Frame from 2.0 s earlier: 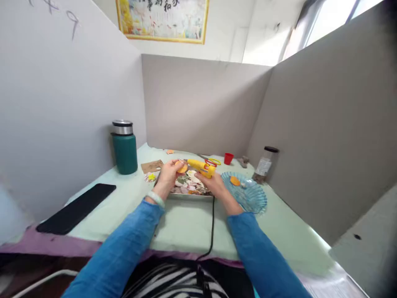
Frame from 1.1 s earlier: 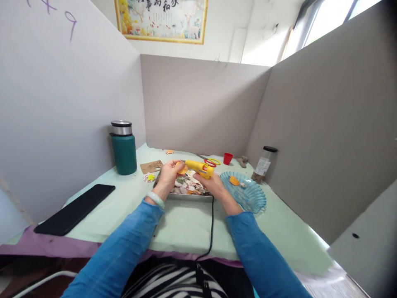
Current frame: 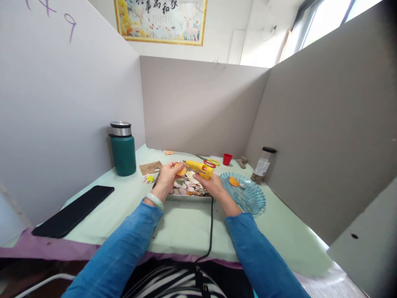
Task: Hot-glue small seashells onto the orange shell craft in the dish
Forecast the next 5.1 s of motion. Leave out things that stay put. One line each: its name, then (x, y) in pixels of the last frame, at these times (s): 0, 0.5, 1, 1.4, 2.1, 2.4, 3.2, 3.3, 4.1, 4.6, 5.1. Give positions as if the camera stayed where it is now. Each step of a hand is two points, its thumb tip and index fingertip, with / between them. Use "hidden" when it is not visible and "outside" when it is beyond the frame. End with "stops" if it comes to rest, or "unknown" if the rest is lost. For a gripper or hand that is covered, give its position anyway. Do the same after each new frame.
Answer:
yellow hot glue gun: (202, 169) (202, 170) (202, 170) (202, 170) (202, 169) (201, 169) (204, 166) (206, 165) (209, 164) (206, 165) (201, 169)
orange shell craft: (181, 170) (181, 169) (181, 169) (181, 168) (180, 167) (180, 168) (188, 170) (189, 172) (192, 173) (185, 170) (182, 168)
left hand: (185, 165)/(182, 165) (185, 165)/(181, 164) (186, 165)/(182, 164) (183, 163)/(181, 163) (182, 162)/(181, 159) (183, 162)/(182, 161) (191, 165)/(186, 165) (192, 166)/(188, 166) (195, 168)/(193, 167) (187, 164)/(185, 164) (183, 161)/(182, 162)
right hand: (194, 175)/(196, 178) (193, 175)/(196, 178) (193, 175)/(196, 178) (193, 174)/(197, 177) (192, 175)/(196, 178) (193, 175)/(197, 178) (194, 171)/(197, 170) (196, 170)/(198, 170) (200, 169)/(200, 172) (197, 169)/(198, 171) (194, 174)/(196, 177)

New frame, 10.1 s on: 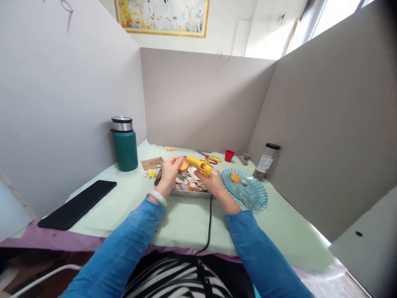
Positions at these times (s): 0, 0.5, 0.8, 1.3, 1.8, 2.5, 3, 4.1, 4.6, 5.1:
yellow hot glue gun: (202, 166) (202, 165) (202, 165) (201, 166) (202, 166) (200, 168) (201, 167) (206, 162) (210, 160) (210, 160)
orange shell craft: (184, 165) (182, 163) (182, 163) (184, 165) (181, 163) (182, 165) (181, 163) (183, 164) (190, 168) (191, 168)
left hand: (186, 157)/(184, 159) (183, 156)/(181, 158) (184, 156)/(181, 158) (186, 158)/(184, 159) (183, 156)/(181, 158) (184, 157)/(182, 159) (183, 156)/(181, 158) (185, 157)/(183, 159) (194, 161)/(191, 161) (194, 161)/(192, 162)
right hand: (196, 171)/(199, 175) (196, 171)/(200, 175) (196, 171)/(199, 175) (196, 171)/(199, 174) (196, 171)/(199, 174) (195, 172)/(197, 175) (196, 171)/(198, 174) (198, 168)/(201, 172) (200, 164)/(201, 166) (200, 165)/(200, 167)

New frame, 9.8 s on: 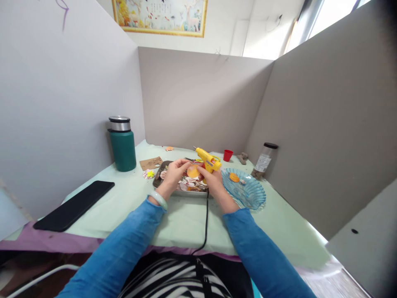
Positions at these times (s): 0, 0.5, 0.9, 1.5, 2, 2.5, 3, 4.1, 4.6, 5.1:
left hand: (194, 163)/(191, 164) (193, 160)/(194, 164) (193, 161)/(194, 163) (193, 163)/(193, 164) (196, 166)/(197, 169) (201, 172)/(201, 165) (198, 165)/(195, 165) stops

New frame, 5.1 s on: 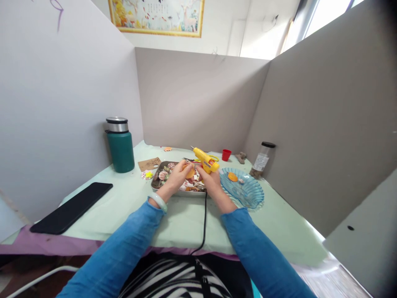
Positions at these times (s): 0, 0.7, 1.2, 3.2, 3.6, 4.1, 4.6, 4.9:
yellow hot glue gun: (207, 160) (207, 159) (208, 159) (199, 164) stops
orange shell craft: (190, 172) (190, 172) (190, 172) (177, 162) stops
left hand: (196, 164)/(192, 168) (196, 165)/(191, 168) (195, 165)/(190, 169) (179, 158)/(177, 158) stops

